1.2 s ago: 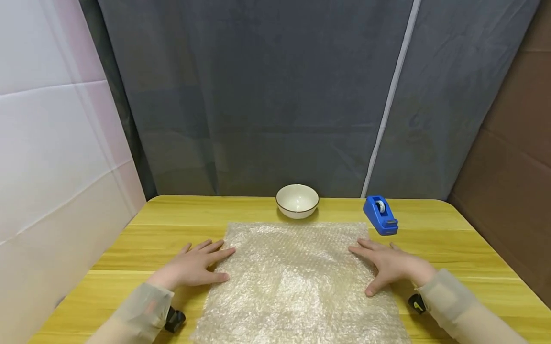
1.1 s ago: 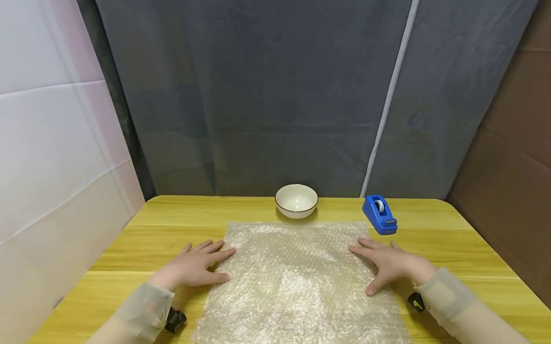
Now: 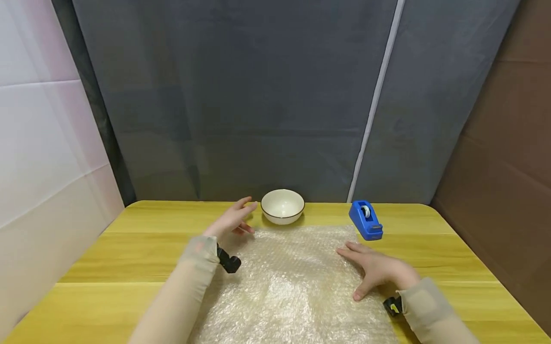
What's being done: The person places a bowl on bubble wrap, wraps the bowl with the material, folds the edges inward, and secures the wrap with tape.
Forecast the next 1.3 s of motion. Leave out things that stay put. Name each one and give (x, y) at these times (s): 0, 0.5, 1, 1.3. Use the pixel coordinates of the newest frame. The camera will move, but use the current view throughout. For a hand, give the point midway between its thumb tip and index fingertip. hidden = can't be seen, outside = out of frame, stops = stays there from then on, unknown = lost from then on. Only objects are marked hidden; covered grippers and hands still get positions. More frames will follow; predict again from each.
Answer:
left hand: (243, 201) (253, 200) (257, 202) (257, 203)

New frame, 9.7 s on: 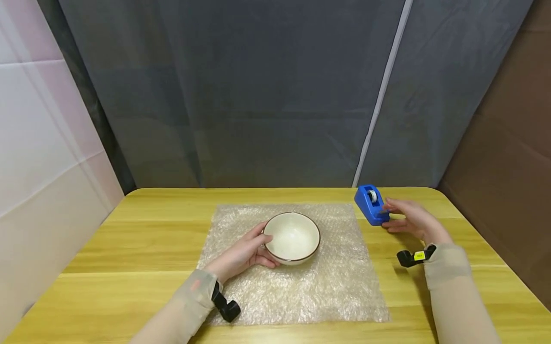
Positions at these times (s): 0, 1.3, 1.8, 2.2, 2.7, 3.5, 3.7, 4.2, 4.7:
right hand: (372, 203) (380, 226) (376, 233) (377, 232) (377, 231) (380, 234) stops

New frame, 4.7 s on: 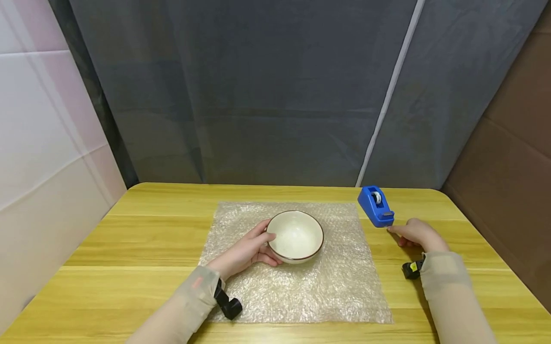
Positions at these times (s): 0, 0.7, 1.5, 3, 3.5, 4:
right hand: (382, 236) (382, 238) (385, 238) (381, 229) (378, 231) (342, 216)

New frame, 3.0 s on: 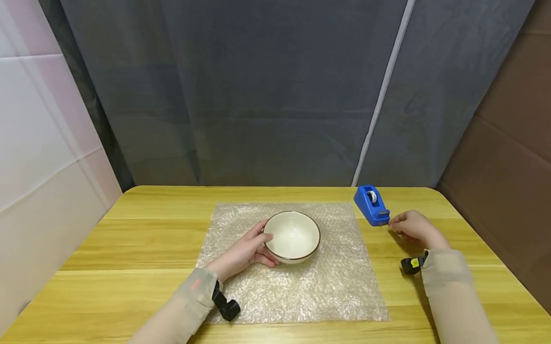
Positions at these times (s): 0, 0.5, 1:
right hand: (378, 228) (375, 230) (339, 216)

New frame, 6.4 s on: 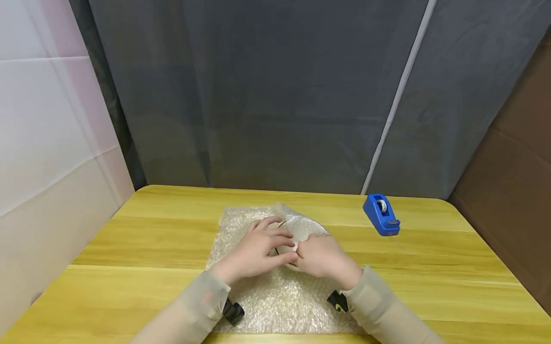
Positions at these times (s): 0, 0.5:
left hand: (284, 249) (276, 270)

